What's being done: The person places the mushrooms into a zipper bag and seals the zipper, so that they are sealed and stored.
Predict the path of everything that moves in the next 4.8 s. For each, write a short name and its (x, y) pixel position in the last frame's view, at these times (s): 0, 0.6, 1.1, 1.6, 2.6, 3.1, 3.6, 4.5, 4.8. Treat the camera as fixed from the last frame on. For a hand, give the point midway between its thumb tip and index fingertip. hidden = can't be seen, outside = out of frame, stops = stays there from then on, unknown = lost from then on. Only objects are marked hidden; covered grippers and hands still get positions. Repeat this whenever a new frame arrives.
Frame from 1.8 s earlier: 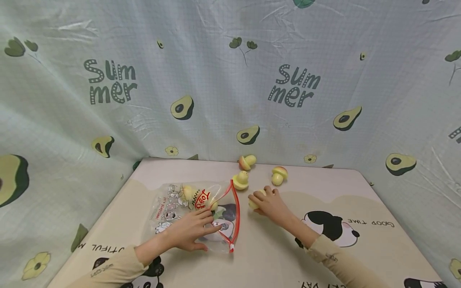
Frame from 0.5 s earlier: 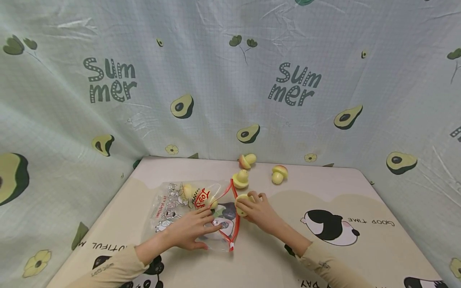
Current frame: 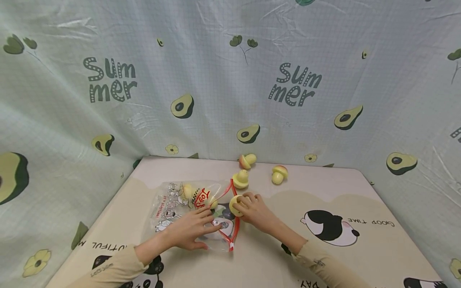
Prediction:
yellow toy mushroom with reddish cap: (237, 206) (231, 209) (228, 209) (226, 209) (229, 213) (228, 212) (226, 211) (224, 211) (222, 211)
left hand: (213, 237) (213, 238) (213, 238) (213, 238) (212, 240) (213, 241) (217, 246) (221, 252) (221, 252)

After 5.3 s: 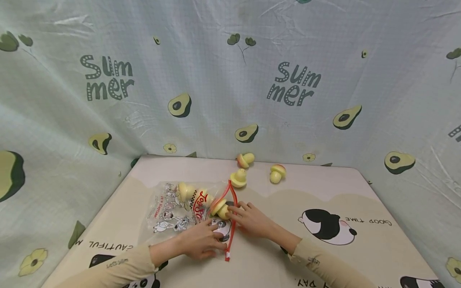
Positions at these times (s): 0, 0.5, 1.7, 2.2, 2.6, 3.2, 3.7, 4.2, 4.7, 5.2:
yellow toy mushroom with reddish cap: (220, 209) (218, 208) (216, 206) (215, 205) (213, 205) (211, 203) stops
left hand: (219, 252) (218, 252) (217, 248) (212, 238) (206, 235) (205, 233) stops
right hand: (228, 221) (227, 219) (221, 219) (221, 218) (220, 214) (218, 214) (219, 213) (218, 214) (218, 214) (223, 213)

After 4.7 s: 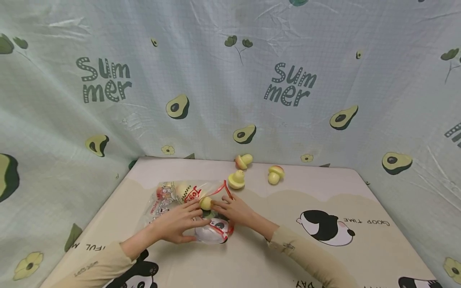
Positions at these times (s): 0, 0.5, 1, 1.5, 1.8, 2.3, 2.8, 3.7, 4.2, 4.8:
right hand: (216, 215) (221, 215) (231, 204) (243, 191) (250, 185) (262, 177) (268, 169) (268, 167) (265, 173) (268, 180)

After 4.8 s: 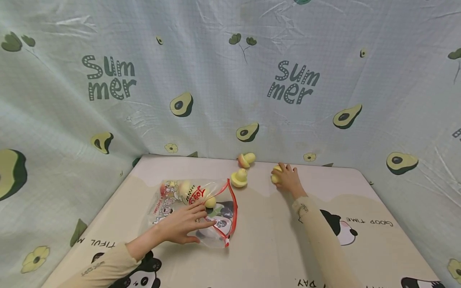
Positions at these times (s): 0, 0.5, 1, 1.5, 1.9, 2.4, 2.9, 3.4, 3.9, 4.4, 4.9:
yellow toy mushroom with reddish cap: (277, 174) (278, 176) (276, 178) (274, 181) (272, 183) (270, 186) (264, 190) (259, 193) (255, 196) (248, 198) (237, 203)
right hand: (271, 178) (272, 179) (269, 182) (268, 185) (265, 187) (262, 191) (257, 197) (252, 199) (249, 200) (243, 203) (234, 208)

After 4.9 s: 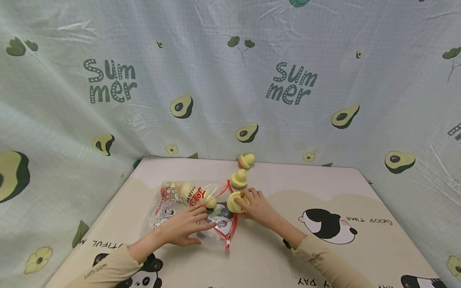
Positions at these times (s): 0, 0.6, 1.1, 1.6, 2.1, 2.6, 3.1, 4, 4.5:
yellow toy mushroom with reddish cap: (236, 202) (228, 205) (224, 206) (224, 207) (226, 212) (224, 213) (221, 210) stops
left hand: (206, 234) (206, 234) (206, 234) (206, 234) (207, 235) (205, 238) (209, 243) (217, 249) (215, 251)
right hand: (234, 208) (228, 208) (228, 211) (227, 212) (231, 219) (227, 226) (227, 222) (231, 221) (231, 220)

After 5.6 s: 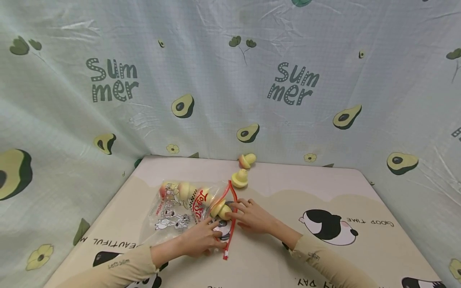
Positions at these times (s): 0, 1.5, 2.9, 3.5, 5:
yellow toy mushroom with reddish cap: (220, 210) (215, 210) (211, 210) (208, 208) (206, 207)
left hand: (216, 250) (214, 245) (203, 237) (203, 231) (203, 228)
right hand: (229, 220) (221, 223) (217, 218) (214, 216) (219, 219)

